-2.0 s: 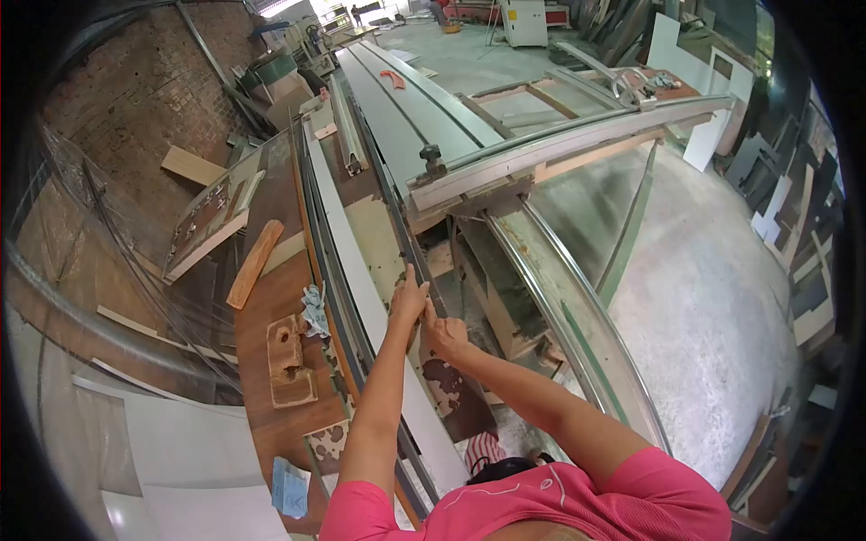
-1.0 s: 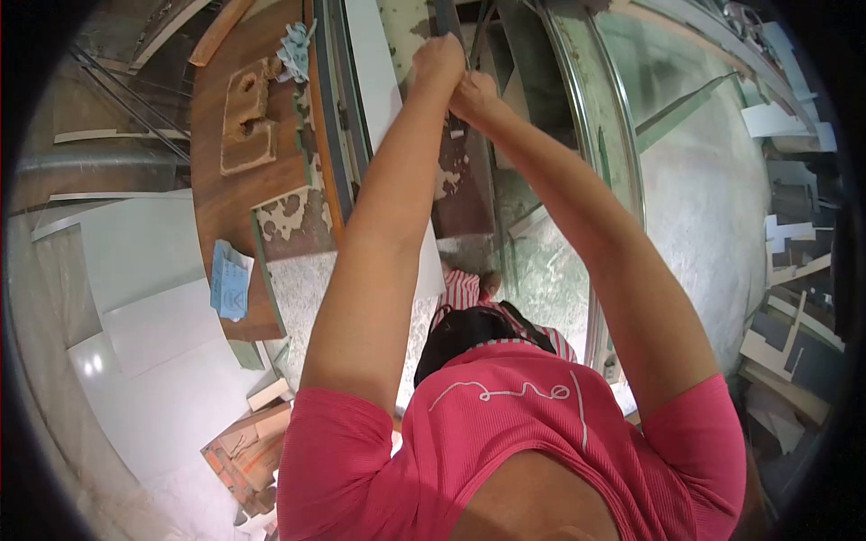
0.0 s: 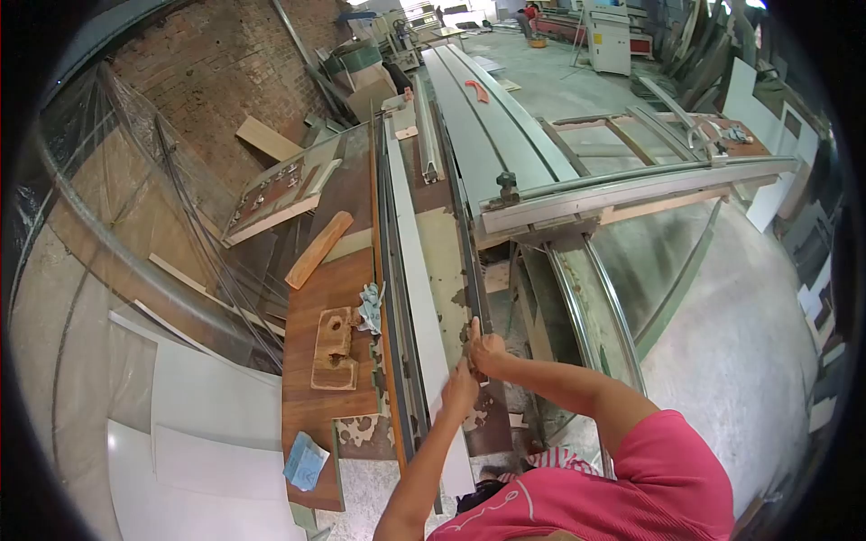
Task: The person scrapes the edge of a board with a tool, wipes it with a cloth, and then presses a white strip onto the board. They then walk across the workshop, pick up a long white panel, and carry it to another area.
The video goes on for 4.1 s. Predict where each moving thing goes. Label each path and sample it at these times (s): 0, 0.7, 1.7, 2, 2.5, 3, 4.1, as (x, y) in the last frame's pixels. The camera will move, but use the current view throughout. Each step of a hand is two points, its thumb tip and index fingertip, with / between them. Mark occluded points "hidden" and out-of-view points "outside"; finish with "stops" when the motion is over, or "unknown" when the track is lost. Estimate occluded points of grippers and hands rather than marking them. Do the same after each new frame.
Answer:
long dark narrow strip: (460, 223) (469, 211) (460, 194) (457, 187) (455, 178) (459, 167) (461, 159)
left hand: (474, 371)/(464, 362) (492, 376)/(480, 359) (479, 322)/(464, 301) (472, 315)/(461, 294) (467, 299)/(456, 282) (474, 268)/(464, 263) (475, 229)/(468, 229)
right hand: (480, 357)/(477, 325) (471, 323)/(478, 293) (465, 274)/(463, 249) (461, 266)/(461, 243) (456, 259)/(454, 234) (460, 242)/(458, 214) (458, 211)/(456, 186)

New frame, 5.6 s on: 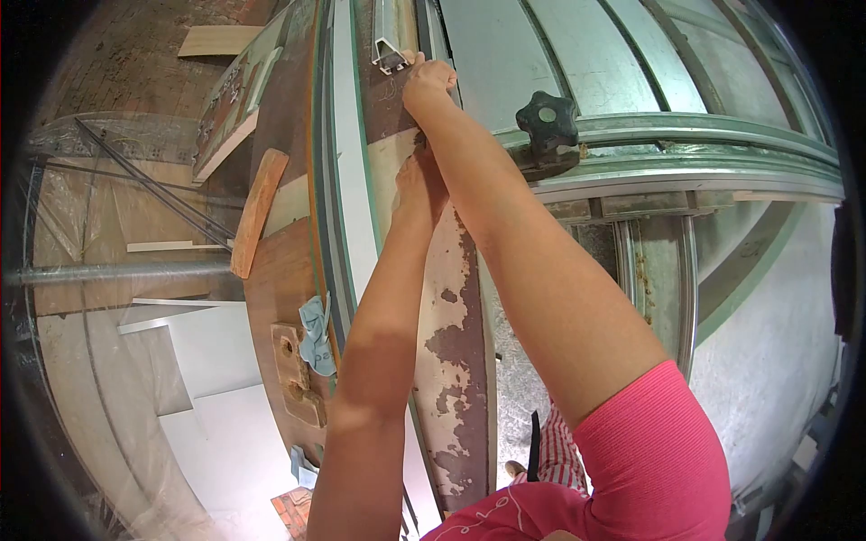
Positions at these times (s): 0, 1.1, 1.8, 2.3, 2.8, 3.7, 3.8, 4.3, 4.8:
long dark narrow strip: (424, 27) (400, 5) (386, 52) (375, 299) (387, 520) outside outside outside outside
left hand: (455, 158)/(439, 148) (458, 217)/(443, 200) (462, 327)/(451, 309) (466, 461)/(460, 450) outside outside outside outside outside
right hand: (418, 95)/(422, 54) (432, 139)/(433, 87) (448, 233)/(435, 175) (458, 401)/(450, 371) (456, 522)/(454, 514) outside outside outside outside

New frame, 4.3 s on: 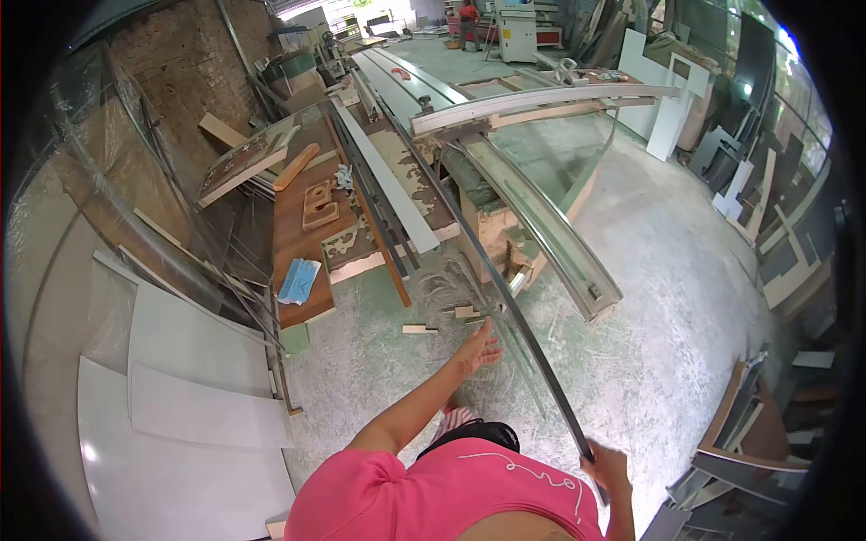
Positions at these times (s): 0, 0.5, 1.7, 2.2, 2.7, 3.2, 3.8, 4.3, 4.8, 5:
long dark narrow strip: (487, 264) (493, 280) (468, 301) (431, 268) (404, 263) (390, 241) (380, 243) (364, 228) (372, 214) (373, 212)
left hand: (486, 319)/(487, 327) (508, 314)/(508, 323) (494, 338)/(513, 355) (442, 300)/(455, 308) (486, 378)/(491, 383) (435, 318)/(443, 325) (440, 341)/(449, 346) (395, 307)/(402, 311) (402, 296)/(409, 304) (403, 294)/(410, 302)
right hand: (581, 462)/(589, 446) (595, 537)/(601, 532) (594, 537)/(599, 536) (575, 470)/(587, 466) (491, 415)/(506, 396) (526, 447)/(541, 423) (535, 445)/(546, 426) (539, 451)/(547, 435) (537, 430)/(544, 417) (537, 405)/(543, 394)

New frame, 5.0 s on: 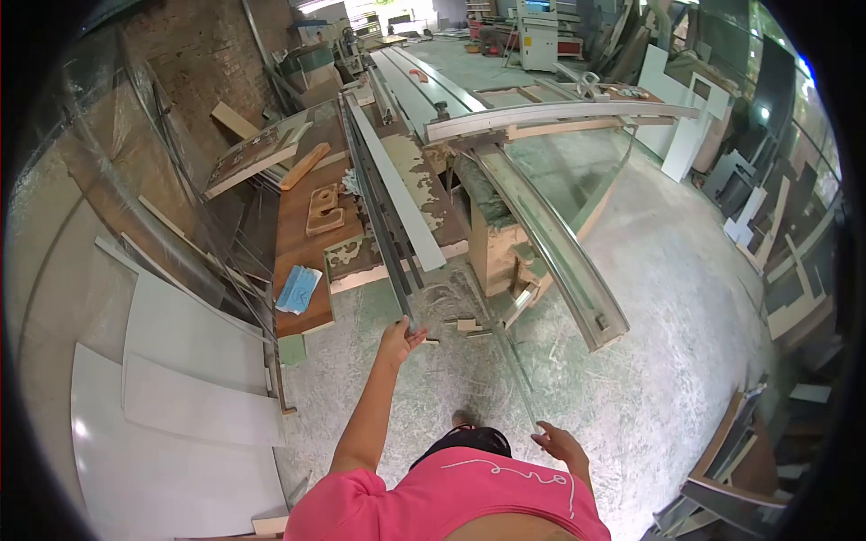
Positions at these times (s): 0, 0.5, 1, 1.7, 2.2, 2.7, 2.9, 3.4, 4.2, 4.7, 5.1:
long dark strip with green side: (391, 220) (391, 220) (391, 220) (391, 220) (391, 220) (391, 220) (390, 219) (396, 206) (433, 201) (463, 202) (463, 208)
left hand: (404, 316)/(411, 324) (401, 306)/(414, 315) (391, 304)/(403, 319) (398, 304)/(406, 316) (403, 301)/(409, 316) (404, 302)/(409, 315) (402, 300)/(409, 314) (405, 303)/(410, 315) (427, 261)/(457, 264) (413, 250)/(442, 259) (422, 262)/(444, 272)
right hand: (532, 439)/(540, 427) (512, 386)/(517, 374) (487, 353)/(489, 344) (447, 282)/(449, 280) (440, 257)/(434, 271) (427, 265)/(422, 276) (410, 263)/(406, 273) (415, 240)/(407, 257) (512, 308)/(523, 317) (517, 314)/(526, 321) (502, 301)/(509, 310)

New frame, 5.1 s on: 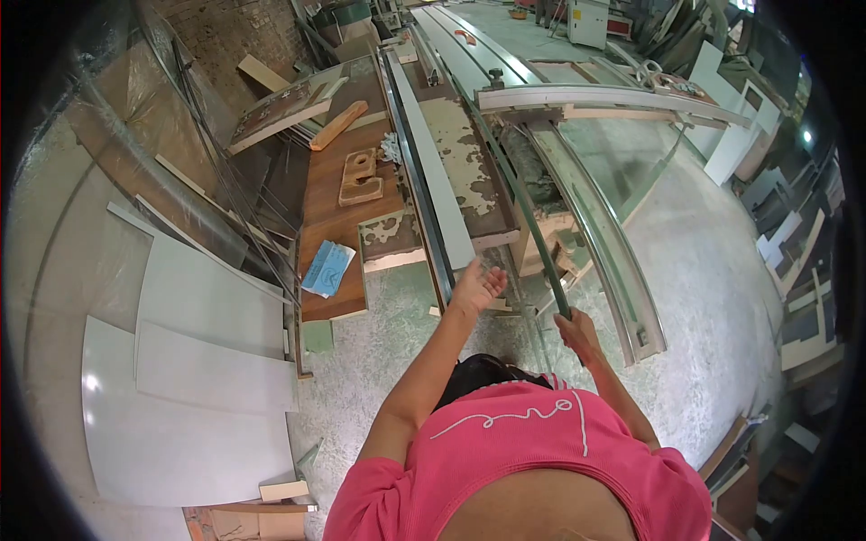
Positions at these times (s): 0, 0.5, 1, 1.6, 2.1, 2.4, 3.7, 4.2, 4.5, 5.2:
long dark strip with green side: (518, 193) (498, 159) (501, 123) (505, 118) (484, 118) (481, 114) (479, 85) (475, 79) (473, 77) (466, 72)
left hand: (473, 257)/(498, 270) (533, 269)/(535, 274) (533, 231)/(535, 243) (538, 230)/(537, 236) (532, 235)/(511, 210) (529, 229)/(509, 206) (506, 176)/(495, 156) (500, 165)/(488, 147) (495, 157)/(486, 139) (485, 139)/(478, 124)
right hand: (560, 316)/(564, 325) (528, 250)/(530, 264) (525, 204)/(510, 219) (514, 179)/(522, 162) (497, 174)/(496, 154) (494, 168)/(493, 148) (480, 135)/(481, 118) (476, 127)/(476, 112) (473, 121)/(473, 107) (464, 108)/(467, 101)

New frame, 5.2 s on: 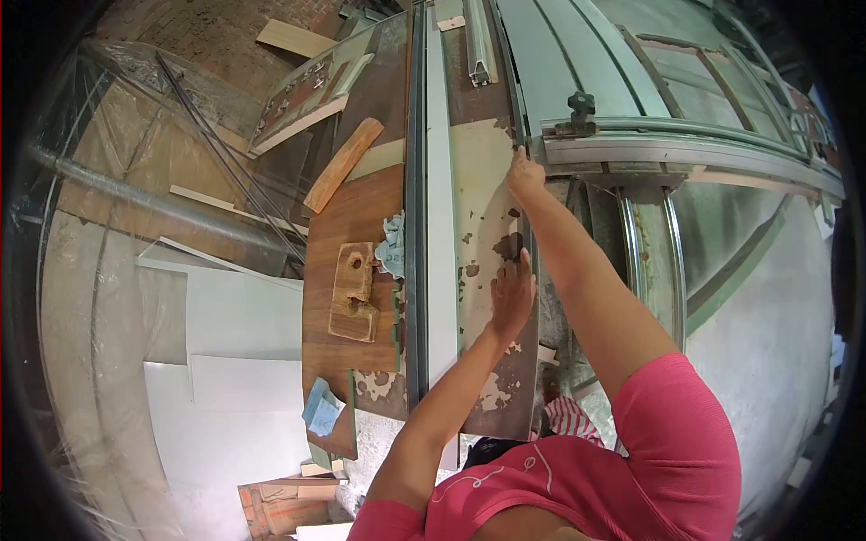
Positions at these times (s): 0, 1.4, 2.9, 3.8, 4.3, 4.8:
long dark strip with green side: (517, 115) (508, 60) (503, 51) (508, 86) (494, 193) (411, 429)
left hand: (530, 279)/(523, 251) (522, 160)/(518, 138) (522, 124)/(515, 119) (506, 211)/(492, 186) (483, 347)/(499, 341) (413, 511)/(427, 488)
right hand: (516, 169)/(525, 148) (508, 95)/(512, 74) (504, 68)/(508, 64) (514, 131)/(515, 118) (498, 262)/(514, 254) (434, 473)/(440, 448)

